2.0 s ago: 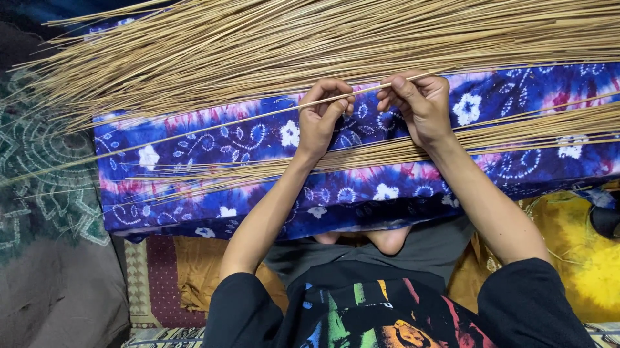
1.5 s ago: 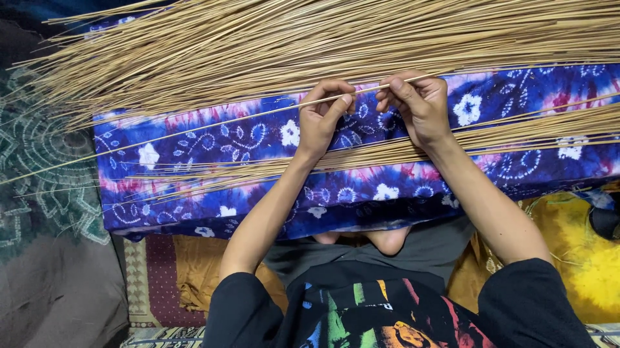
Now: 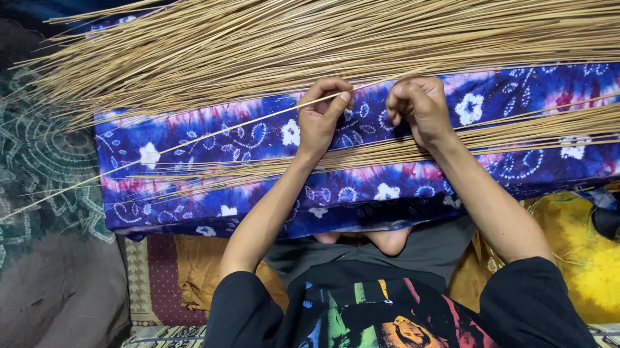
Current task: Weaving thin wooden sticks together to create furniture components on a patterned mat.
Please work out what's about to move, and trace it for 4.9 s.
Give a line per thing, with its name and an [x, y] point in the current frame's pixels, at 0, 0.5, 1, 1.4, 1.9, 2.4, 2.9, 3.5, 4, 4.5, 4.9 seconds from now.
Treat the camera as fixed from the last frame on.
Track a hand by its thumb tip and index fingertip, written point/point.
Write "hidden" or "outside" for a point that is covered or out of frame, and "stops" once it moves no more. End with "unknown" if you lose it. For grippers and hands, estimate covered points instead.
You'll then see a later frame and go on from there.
thin wooden stick: [213, 134] [222, 135] [221, 128] [220, 130] [221, 140] [213, 129] [209, 115] [208, 123] [213, 117] [220, 111] [234, 116]
left hand: [349, 93]/[350, 85] [361, 100]/[362, 92] [350, 98]/[349, 90] [350, 99]/[349, 91] [362, 102]/[362, 95] [347, 94]/[347, 86] [349, 92]/[349, 82] [343, 94]/[342, 84] [342, 86]/[348, 79] [345, 86]/[348, 79] [346, 96]/[346, 87]
right hand: [396, 89]/[395, 101] [379, 96]/[376, 88] [396, 87]/[395, 78] [394, 90]/[393, 78] [381, 93]/[380, 87] [393, 83]/[386, 75] [397, 76]/[389, 71] [406, 76]/[402, 65] [413, 66]/[403, 64] [410, 71]/[404, 66] [410, 78]/[410, 67]

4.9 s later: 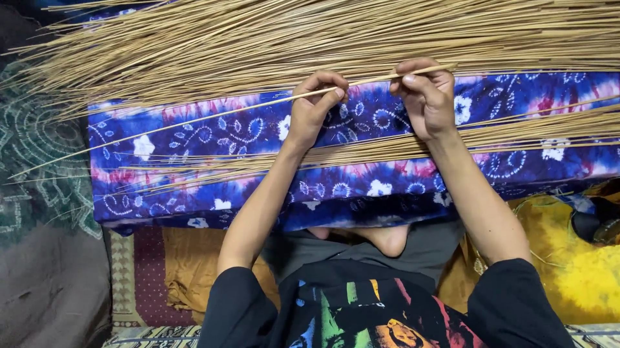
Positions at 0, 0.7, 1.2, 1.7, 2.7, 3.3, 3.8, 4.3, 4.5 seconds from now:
thin wooden stick: [231, 112] [225, 105] [222, 116] [222, 114] [232, 98] [235, 102] [237, 93] stops
right hand: [406, 79]/[406, 68] [404, 79]/[405, 69] [398, 79]/[391, 73] [419, 66]/[389, 77] [420, 67]/[411, 63] [404, 78]/[402, 73] [417, 73]/[418, 67] [405, 78]/[403, 70] [419, 72]/[423, 65]

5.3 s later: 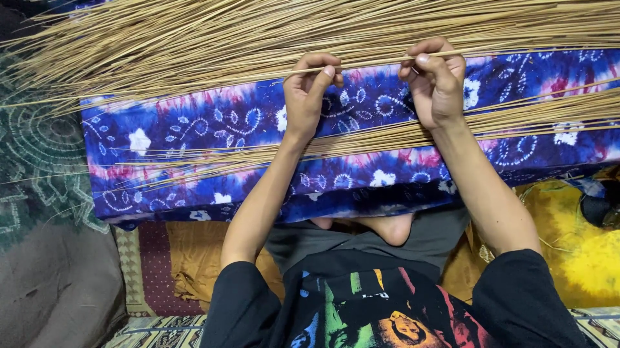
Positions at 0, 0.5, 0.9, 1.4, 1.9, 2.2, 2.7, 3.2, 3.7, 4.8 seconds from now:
thin wooden stick: [247, 77] [266, 82] [289, 84] [290, 83] [295, 77] [295, 77] [296, 78] [305, 74] [309, 66] [311, 74]
left hand: [333, 71]/[335, 62] [342, 80]/[346, 67] [350, 86]/[356, 74] [342, 84]/[353, 75] [348, 78]/[348, 68] [348, 82]/[347, 62] [347, 86]/[352, 68] [351, 81]/[349, 59] [349, 80]/[351, 62] [347, 78]/[350, 73]
right hand: [419, 58]/[420, 51] [400, 69]/[401, 61] [381, 80]/[377, 72] [378, 83]/[375, 75] [391, 72]/[389, 66] [390, 72]/[386, 67] [392, 72]/[390, 65] [391, 78]/[389, 70] [407, 65]/[404, 58] [399, 69]/[397, 62]

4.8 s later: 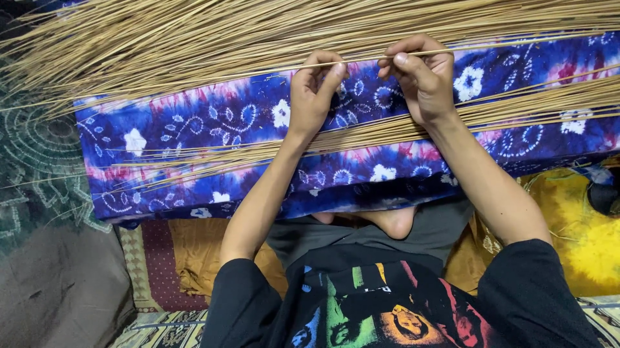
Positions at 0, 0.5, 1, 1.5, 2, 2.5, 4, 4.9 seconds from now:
thin wooden stick: [305, 67] [309, 78] [304, 74] [304, 81] [304, 75] [309, 71] [314, 79] [294, 84]
left hand: [342, 70]/[346, 65] [357, 75]/[360, 70] [348, 73]/[353, 70] [351, 75]/[356, 71] [351, 76]/[350, 69] [347, 74]/[347, 65] [354, 74]/[363, 72] [349, 70]/[358, 80]
right hand: [396, 59]/[393, 51] [375, 72]/[374, 62] [377, 72]/[376, 68] [374, 74]/[371, 65] [384, 63]/[382, 63] [381, 65]/[380, 60] [371, 72]/[373, 65] [368, 70]/[371, 61]

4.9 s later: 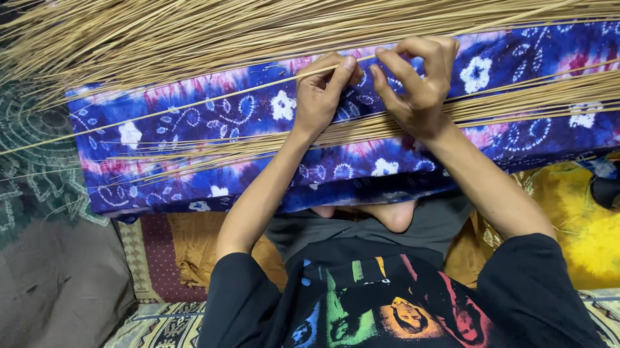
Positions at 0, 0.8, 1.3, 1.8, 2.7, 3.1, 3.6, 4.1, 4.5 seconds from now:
thin wooden stick: [295, 77] [293, 69] [289, 83] [287, 92] [292, 71] [285, 74] [299, 63] [292, 60] [292, 61]
left hand: [353, 63]/[361, 74] [340, 60]/[347, 72] [338, 75]/[344, 90] [344, 81]/[350, 92] [319, 63]/[336, 70] [324, 65]/[338, 66] [313, 62]/[326, 58] [305, 59]/[320, 58] [305, 60]/[316, 58]
right hand: [372, 63]/[375, 54] [387, 60]/[392, 56] [363, 75]/[363, 73] [390, 65]/[387, 70] [372, 86]/[370, 84] [385, 51]/[380, 43] [415, 39]/[408, 31] [424, 37]/[419, 29] [413, 40]/[412, 34]

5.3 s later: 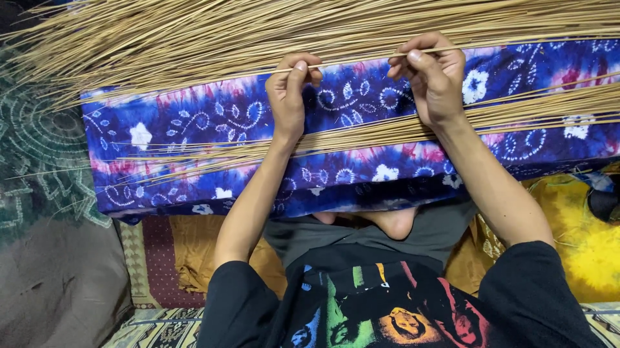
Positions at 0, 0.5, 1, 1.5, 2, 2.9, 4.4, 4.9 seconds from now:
thin wooden stick: [300, 68] [296, 62] [295, 64] [289, 64] [287, 76] [284, 62] [280, 72] [282, 74]
left hand: [303, 66]/[318, 63] [254, 63]/[282, 56] [214, 68]/[235, 57] [199, 64]/[220, 57] [312, 67]/[321, 65] [185, 66]/[205, 49] [312, 69]/[316, 68] [319, 72]/[321, 68]
right hand: [410, 55]/[408, 48] [410, 52]/[408, 45] [418, 48]/[417, 43] [411, 53]/[408, 45] [397, 59]/[397, 52] [418, 48]/[417, 40] [394, 57]/[382, 52] [389, 60]/[383, 54]

